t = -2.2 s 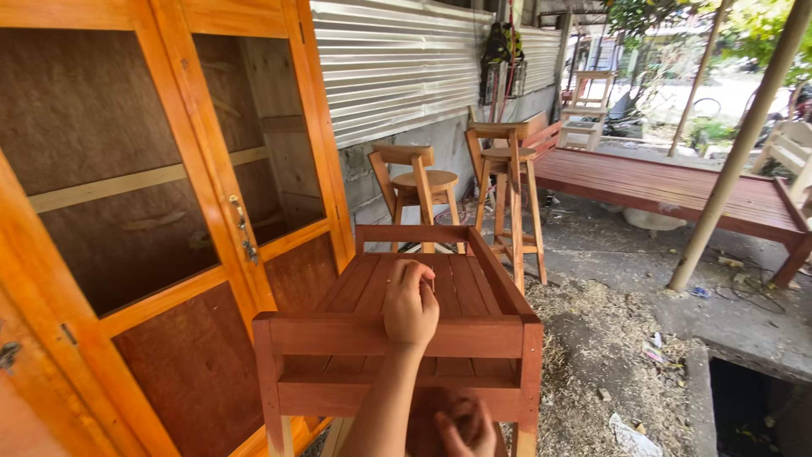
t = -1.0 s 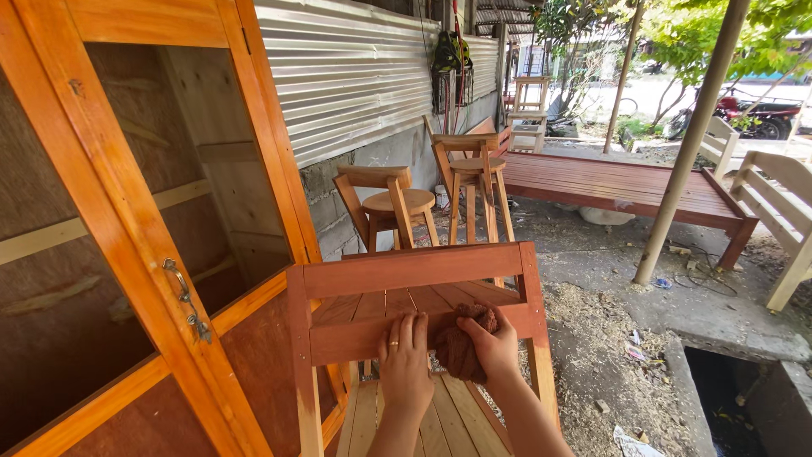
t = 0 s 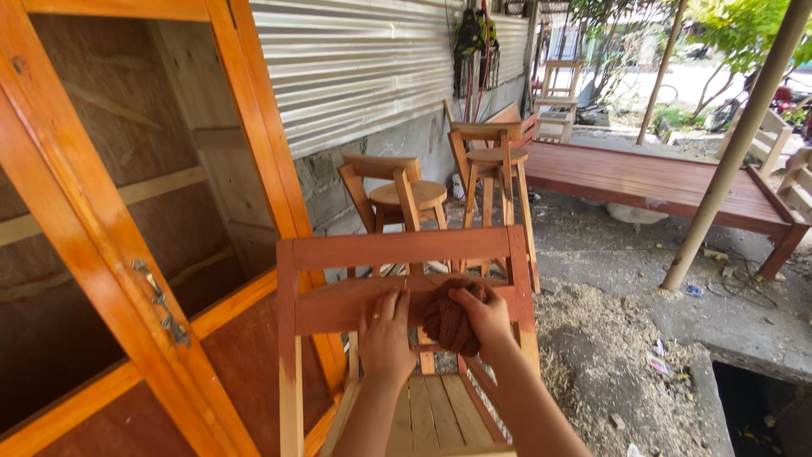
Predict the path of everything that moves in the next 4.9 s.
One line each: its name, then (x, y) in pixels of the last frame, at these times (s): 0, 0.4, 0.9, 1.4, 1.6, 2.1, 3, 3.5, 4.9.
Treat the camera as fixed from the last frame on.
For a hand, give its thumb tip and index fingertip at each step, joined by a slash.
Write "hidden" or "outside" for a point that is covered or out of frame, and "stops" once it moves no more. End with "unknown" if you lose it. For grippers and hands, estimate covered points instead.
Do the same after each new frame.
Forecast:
reddish-brown staining rag: (450, 319) (476, 376) outside outside outside (531, 381) (507, 360) (506, 356) (513, 371)
partly stained wooden shelf rack: (412, 355) (397, 417) stops
left hand: (423, 344)/(403, 289) (383, 402)/(366, 352) outside outside outside (454, 405)/(450, 392) (455, 410)/(448, 400) (451, 413)/(444, 402) (457, 418)/(450, 417)
right hand: (456, 290)/(458, 284) (501, 351)/(477, 344) outside outside outside (530, 368)/(550, 344) (507, 358)/(512, 348) (501, 344)/(508, 342) (503, 379)/(525, 357)

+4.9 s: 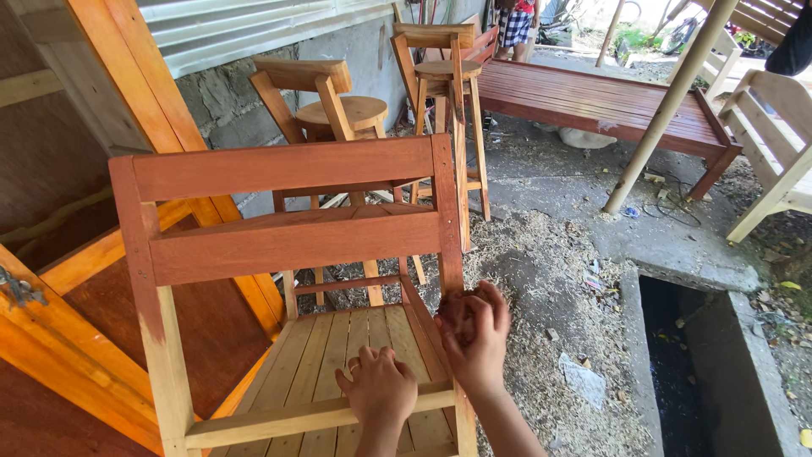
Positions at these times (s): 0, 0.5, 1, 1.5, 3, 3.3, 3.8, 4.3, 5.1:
reddish-brown staining rag: (457, 315) (466, 289) (465, 223) (476, 310) (473, 269) (475, 361) outside outside outside
left hand: (395, 365)/(389, 362) (399, 370)/(385, 355) (402, 376)/(390, 364) (405, 370)/(395, 354) (417, 433)/(404, 416) (420, 430)/(407, 415) (420, 435)/(410, 425) stops
right hand: (446, 324)/(471, 300) (459, 279)/(467, 270) (460, 224)/(470, 201) (473, 309)/(484, 289) (463, 260)/(477, 249) (473, 352)/(483, 336) outside outside (487, 441)/(506, 432)

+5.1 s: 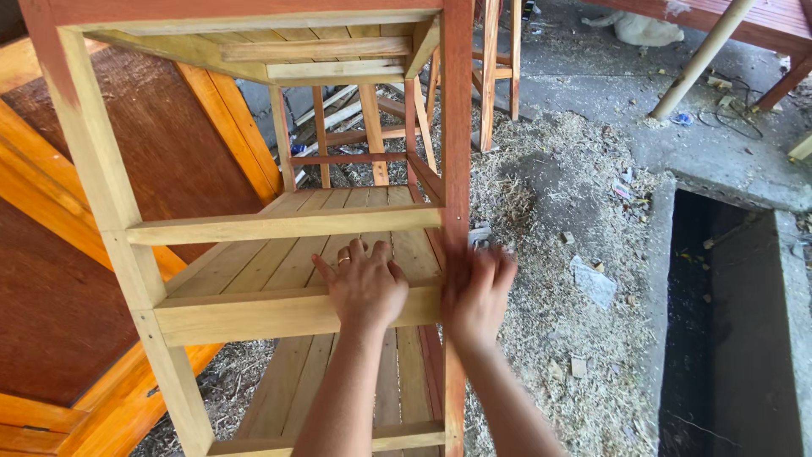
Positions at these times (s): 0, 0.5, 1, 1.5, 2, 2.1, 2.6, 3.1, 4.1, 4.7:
reddish-brown staining rag: (459, 277) (468, 340) (440, 283) (428, 244) (441, 369) (446, 438) (449, 271) (449, 359) (441, 435) outside
left hand: (388, 267)/(381, 256) (384, 266)/(378, 252) (385, 265)/(379, 254) (387, 263)/(379, 258) (387, 260)/(379, 250) (388, 258)/(380, 248) (410, 372)/(410, 347) (405, 396)/(405, 381) (405, 442)/(401, 425) (410, 445)/(395, 410)
right hand: (455, 260)/(475, 246) (489, 317)/(491, 303) (422, 290)/(467, 262) (456, 203)/(472, 192) (459, 344)/(466, 328) (454, 400)/(466, 389) (445, 246)/(482, 231) (455, 351)/(482, 337) (441, 414)/(468, 401) (439, 438)/(468, 422)

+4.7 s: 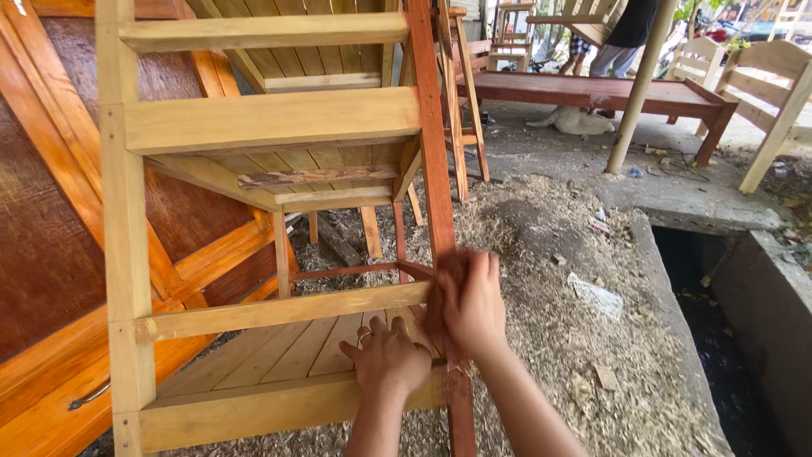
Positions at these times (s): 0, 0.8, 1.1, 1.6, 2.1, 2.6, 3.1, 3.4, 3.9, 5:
reddish-brown staining rag: (443, 302) (441, 265) (453, 287) (456, 337) (439, 152) (474, 341) (433, 150) (450, 310) outside (394, 353)
left hand: (411, 353)/(393, 324) (413, 336)/(403, 325) (419, 345)/(403, 334) (416, 336)/(400, 304) (417, 342)/(411, 314) (420, 351)/(412, 328) (413, 337)/(407, 314) (396, 331)/(401, 313) (400, 332)/(405, 315) (330, 364)/(309, 335)
right hand: (437, 265)/(464, 243) (447, 243)/(469, 221) (450, 268)/(471, 242) (461, 318)/(482, 289) (432, 115)/(466, 92) (453, 321)/(478, 294) (428, 113)/(464, 87) (448, 280)/(472, 257) outside/(488, 448) (383, 343)/(392, 314)

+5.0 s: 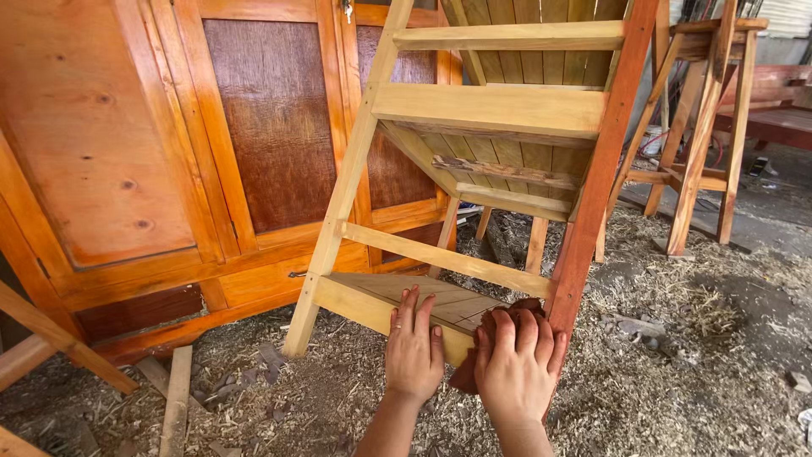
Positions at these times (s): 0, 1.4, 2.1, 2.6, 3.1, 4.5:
reddish-brown staining rag: (488, 345) (427, 269) (481, 287) (410, 277) (368, 266) (365, 246)
left hand: (434, 326)/(429, 296) (335, 216)/(349, 216) (344, 223)/(364, 225) (341, 220)/(354, 235) (341, 222)/(356, 232) (340, 220)/(356, 224)
right hand: (482, 332)/(500, 312) (420, 265)/(442, 241) (481, 275)/(496, 258) (407, 257)/(430, 251) (336, 243)/(363, 235) (359, 247)/(368, 214)

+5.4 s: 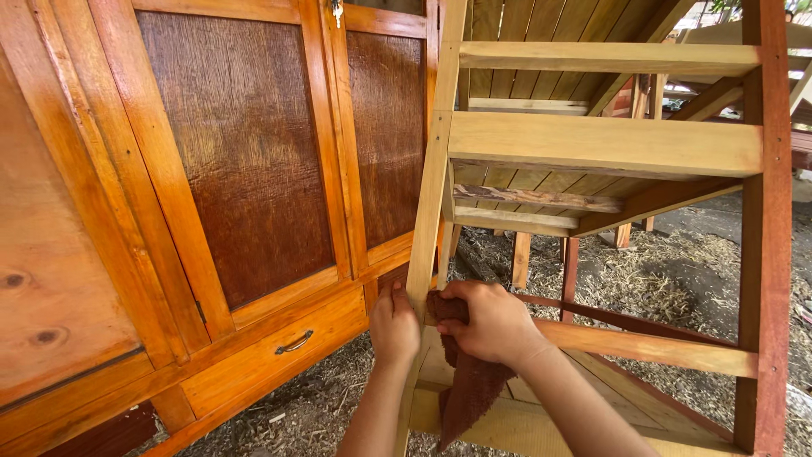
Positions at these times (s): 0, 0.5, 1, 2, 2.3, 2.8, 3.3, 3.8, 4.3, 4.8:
reddish-brown staining rag: (469, 371) (459, 371) (461, 386) (471, 389) (496, 393) (508, 389) (503, 387) (510, 387) (577, 396) (590, 388)
right hand: (443, 328)/(445, 295) (429, 323)/(443, 297) (430, 321)/(448, 307) (436, 324)/(432, 296) (489, 364)/(466, 326) (516, 372)/(503, 329) (514, 369)/(494, 334) (571, 373)/(538, 336) (469, 383)/(451, 339) (631, 390)/(646, 360)

